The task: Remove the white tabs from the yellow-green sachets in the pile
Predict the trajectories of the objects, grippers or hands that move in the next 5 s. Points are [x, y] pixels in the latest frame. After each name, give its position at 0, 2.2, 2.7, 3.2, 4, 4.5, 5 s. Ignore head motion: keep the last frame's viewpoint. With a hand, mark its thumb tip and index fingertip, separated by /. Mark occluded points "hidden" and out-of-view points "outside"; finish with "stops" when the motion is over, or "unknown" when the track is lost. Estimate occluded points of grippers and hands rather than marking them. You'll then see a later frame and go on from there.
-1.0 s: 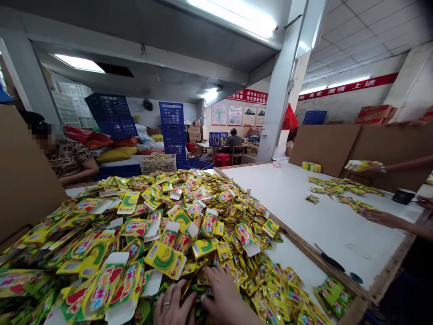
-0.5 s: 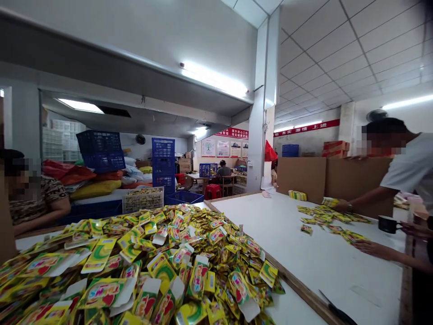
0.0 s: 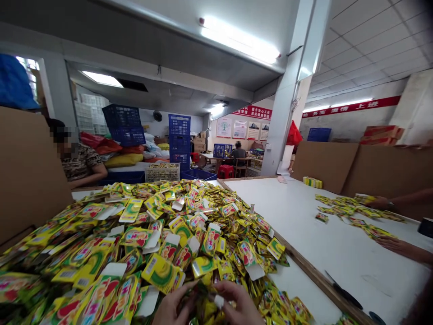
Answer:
yellow-green carton: [164, 274] outside [253, 271] [289, 240] [315, 226] stops
bunch of yellow-green sachets: [203, 296] [199, 316] hidden hidden hidden hidden hidden
bunch of yellow-green sachets: hidden hidden hidden hidden [205, 300] [241, 298] [240, 289]
right hand: [218, 295]/[215, 286] [215, 323]/[197, 324] unknown

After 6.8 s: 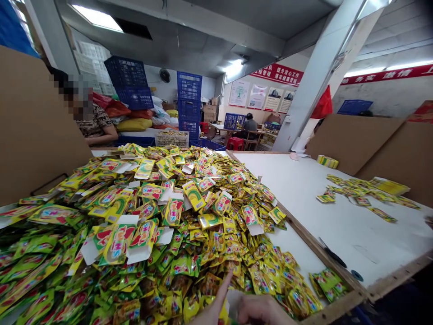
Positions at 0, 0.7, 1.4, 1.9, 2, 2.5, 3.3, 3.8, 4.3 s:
yellow-green carton: [227, 311] [333, 206] [333, 206] [333, 206] [333, 206] [333, 206] [333, 206] hidden hidden
yellow-green carton: [210, 221] [210, 221] [210, 221] [206, 221] [211, 248] [215, 303] [218, 317] [308, 210] [321, 205]
bunch of yellow-green sachets: hidden [214, 240] [228, 247] [267, 244] [263, 239] [227, 285] hidden hidden hidden
left hand: outside/[235, 270] [172, 250]/[177, 239] [221, 239]/[220, 233] [212, 224]/[214, 222] [219, 250]/[221, 251] outside/[240, 296] outside/[240, 306] [186, 274]/[203, 255] [196, 250]/[197, 240]
right hand: outside [219, 245]/[211, 250] [234, 247]/[230, 236] [262, 248]/[260, 240] [257, 245]/[257, 238] [253, 301]/[224, 290] outside [266, 238]/[255, 223] [216, 249]/[219, 257]

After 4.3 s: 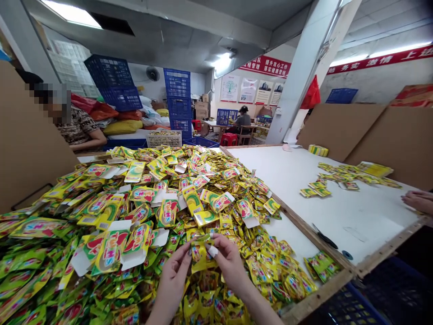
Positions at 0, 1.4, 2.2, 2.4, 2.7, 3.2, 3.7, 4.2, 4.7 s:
yellow-green carton: hidden [224, 254] [236, 303] [243, 307] [309, 195] [312, 193] stops
yellow-green carton: [168, 212] [168, 212] [168, 212] [168, 212] [168, 212] [168, 212] [168, 212] [168, 212] [189, 215]
bunch of yellow-green sachets: [202, 251] [238, 239] [243, 306] hidden hidden hidden hidden hidden hidden
bunch of yellow-green sachets: hidden hidden hidden hidden hidden hidden [210, 259] [228, 252] [245, 243]
left hand: [192, 249]/[194, 239] [242, 273]/[234, 261] outside/[247, 276] outside/[243, 269] [195, 259]/[197, 250] [168, 251]/[175, 237] [202, 251]/[210, 260] [195, 224]/[193, 216] [193, 223]/[190, 216]
right hand: [212, 246]/[215, 254] [236, 240]/[237, 234] [254, 318]/[240, 309] [248, 321]/outside [305, 213]/[301, 204] [215, 250]/[213, 247] [226, 257]/[215, 248] [225, 252]/[226, 254] [244, 242]/[244, 238]

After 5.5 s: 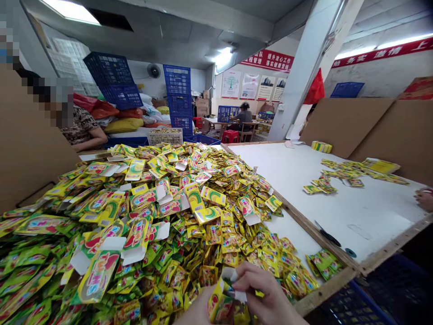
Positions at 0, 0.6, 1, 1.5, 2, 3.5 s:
yellow-green carton: [220, 300] [261, 244] [326, 197] stops
yellow-green carton: [137, 237] [137, 237] [137, 237] [137, 237] [137, 237] [202, 273]
bunch of yellow-green sachets: hidden hidden hidden [225, 232] [196, 241] [214, 250]
left hand: outside/[233, 289] [215, 271]/[216, 249] [188, 246]/[191, 229] [184, 229]/[186, 232] [189, 238]/[191, 234] [221, 295]/[215, 282]
right hand: [242, 287]/[238, 295] [279, 243]/[270, 243] [205, 239]/[197, 230] [227, 228]/[230, 231] [199, 249]/[206, 250] [219, 257]/[209, 254]

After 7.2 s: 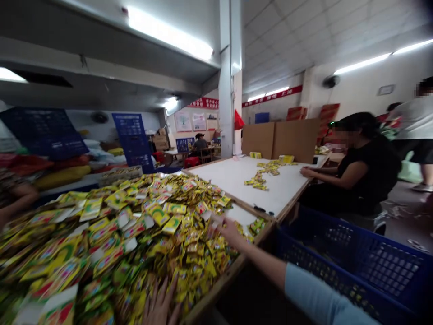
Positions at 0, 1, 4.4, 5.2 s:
yellow-green carton: hidden hidden [215, 195] [227, 190]
left hand: [177, 303]/[175, 279] [143, 253]/[146, 248] [94, 310]/[102, 286] [143, 251]/[147, 248]
right hand: [212, 220]/[213, 218] [209, 224]/[209, 219] [187, 228]/[189, 226] [156, 252]/[154, 251]

